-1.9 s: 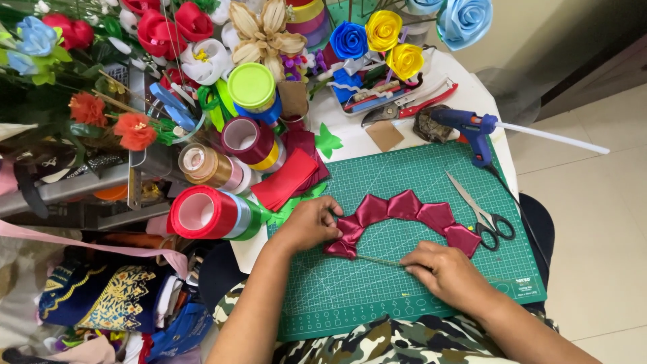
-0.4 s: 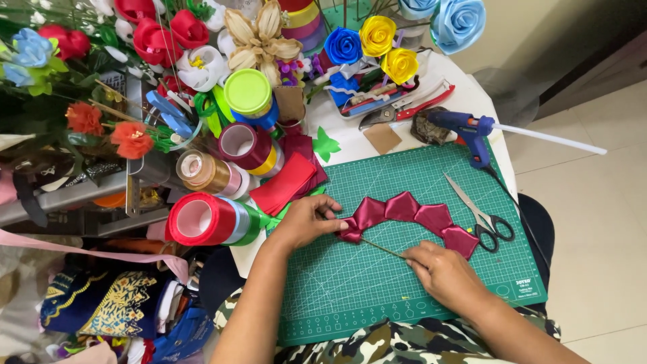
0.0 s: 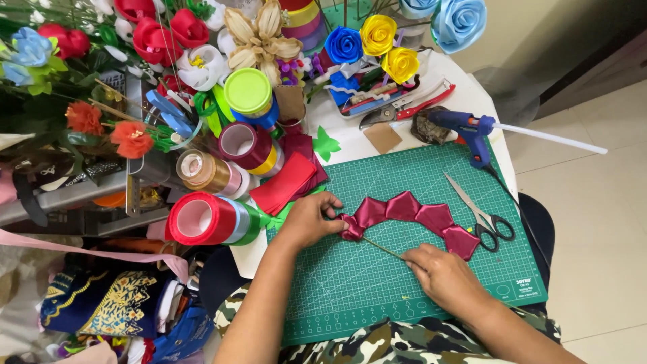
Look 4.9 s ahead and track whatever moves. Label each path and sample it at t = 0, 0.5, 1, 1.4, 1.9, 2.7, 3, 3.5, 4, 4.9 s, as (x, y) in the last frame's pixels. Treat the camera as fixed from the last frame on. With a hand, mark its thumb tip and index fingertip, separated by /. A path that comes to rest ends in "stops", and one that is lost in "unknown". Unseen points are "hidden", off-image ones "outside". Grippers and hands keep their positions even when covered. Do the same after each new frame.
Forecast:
burgundy satin ribbon rose on a wire stem: (368, 213) (368, 214) (368, 215) (368, 217) (368, 217) (364, 214) (365, 223) stops
blue hot glue gun: (469, 128) (469, 128) (469, 128) (469, 128) (469, 128) (484, 157) (435, 227) (416, 244) (411, 245) (419, 238)
left hand: (346, 228)/(340, 210) (354, 241)/(360, 230) (359, 236)/(359, 233) (353, 237)/(354, 233) (353, 237)/(354, 233) (351, 247)/(352, 236) (353, 256)/(356, 244) (359, 257)/(360, 246) stops
right hand: (408, 267)/(401, 257) (408, 267)/(401, 257) (406, 267)/(400, 258) (410, 270)/(401, 260) (412, 263)/(407, 251) (465, 163)/(465, 182) (430, 241)/(434, 253) (415, 260)/(418, 270) (409, 259)/(407, 260) (416, 251)/(421, 257)

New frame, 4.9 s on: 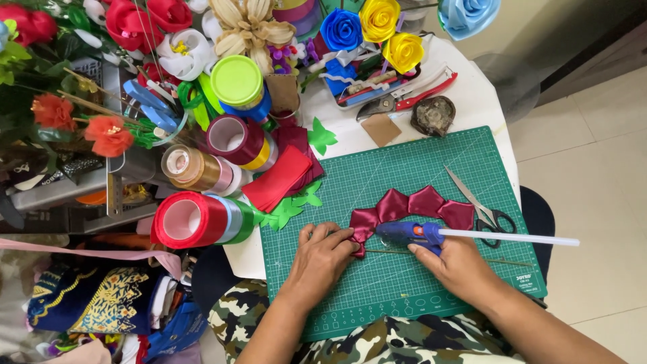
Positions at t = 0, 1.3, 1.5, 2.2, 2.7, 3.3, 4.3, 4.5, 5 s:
blue hot glue gun: (417, 235) (439, 225) (443, 225) (456, 226) (464, 223) (468, 220) (491, 226) (493, 227) (494, 145)
right hand: (414, 248)/(419, 254) (434, 239)/(442, 255) (440, 240)/(445, 250) (451, 239)/(453, 240) (459, 239)/(460, 226) (461, 235)/(463, 222) (483, 241)/(487, 254) (486, 241)/(490, 255) (483, 158)/(485, 158)

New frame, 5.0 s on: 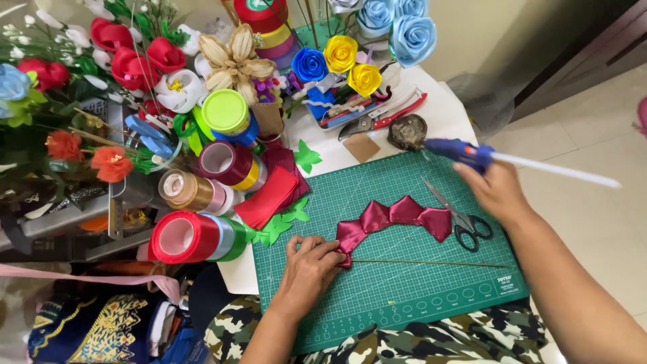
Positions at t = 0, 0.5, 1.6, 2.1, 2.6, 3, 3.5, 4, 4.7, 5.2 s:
burgundy satin ribbon rose on a wire stem: (350, 236) (349, 235) (346, 251) (344, 254) (343, 253) (344, 248) (344, 245) (346, 244) (347, 236) (350, 227)
blue hot glue gun: (464, 154) (434, 140) stops
left hand: (344, 266)/(343, 255) (343, 265)/(343, 254) (341, 290)/(341, 269) (372, 220)/(356, 221) (373, 227)/(370, 220) (369, 222)/(367, 217) (368, 217)/(365, 213) (339, 239)/(342, 213) (327, 231)/(335, 216) (332, 213)/(334, 207)
right hand: (457, 167)/(460, 167) (439, 161)/(460, 137) (417, 282)/(420, 281) (419, 299)/(411, 287) (419, 297)/(407, 285) (419, 296)/(407, 284) (417, 297)/(406, 286) (417, 296)/(406, 286) (421, 286)/(409, 278) (423, 276)/(413, 268)

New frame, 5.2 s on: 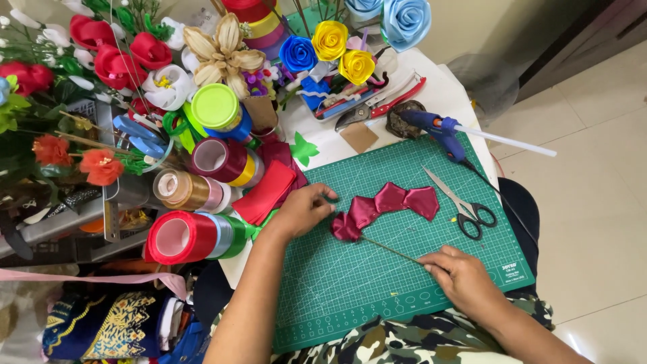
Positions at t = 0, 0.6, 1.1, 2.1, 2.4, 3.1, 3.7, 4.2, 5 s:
burgundy satin ribbon rose on a wire stem: (353, 221) (359, 214) (360, 213) (364, 207) (368, 205) (379, 198) (388, 191) (395, 190) (401, 188)
left hand: (333, 208)/(335, 201) (353, 190)/(355, 185) (356, 196)/(364, 185) (352, 186)/(357, 180) (360, 196)/(360, 186) (367, 202)/(372, 193) (380, 206)/(382, 190) (386, 196)/(391, 188) (394, 188)/(397, 186)
right hand: (429, 269)/(418, 260) (429, 266)/(418, 253) (425, 272)/(418, 257) (431, 266)/(421, 254) (433, 266)/(423, 254) (438, 258)/(427, 247) (444, 257)/(433, 246) stops

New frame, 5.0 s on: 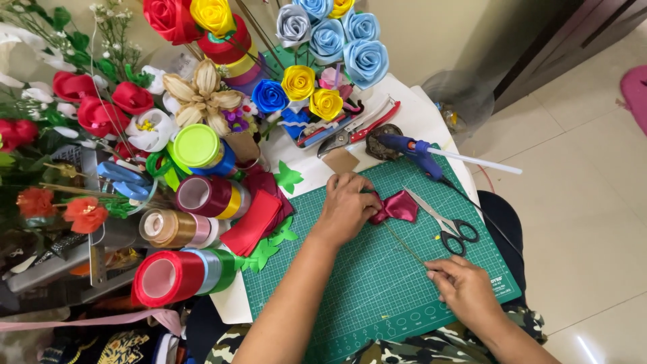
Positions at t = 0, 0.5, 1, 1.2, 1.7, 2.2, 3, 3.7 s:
burgundy satin ribbon rose on a wire stem: (383, 209) (364, 214) (372, 263) (371, 314) (311, 241) (309, 255) (319, 285) (324, 284)
blue hot glue gun: (412, 149) (412, 149) (412, 149) (412, 149) (412, 149) (414, 150) (419, 303) (404, 308)
left hand: (376, 210)/(378, 208) (344, 227)/(356, 221) (382, 295)/(368, 239) (363, 363)/(360, 276) (320, 254)/(311, 238) (315, 273)/(306, 249) (325, 306)/(315, 274) (332, 304)/(319, 271)
right hand: (429, 277)/(423, 265) (419, 284)/(411, 273) (412, 296)/(403, 286) (400, 309)/(397, 292) (414, 267)/(415, 243) (414, 165)/(418, 154) (416, 308)/(410, 295) (401, 308)/(406, 308)

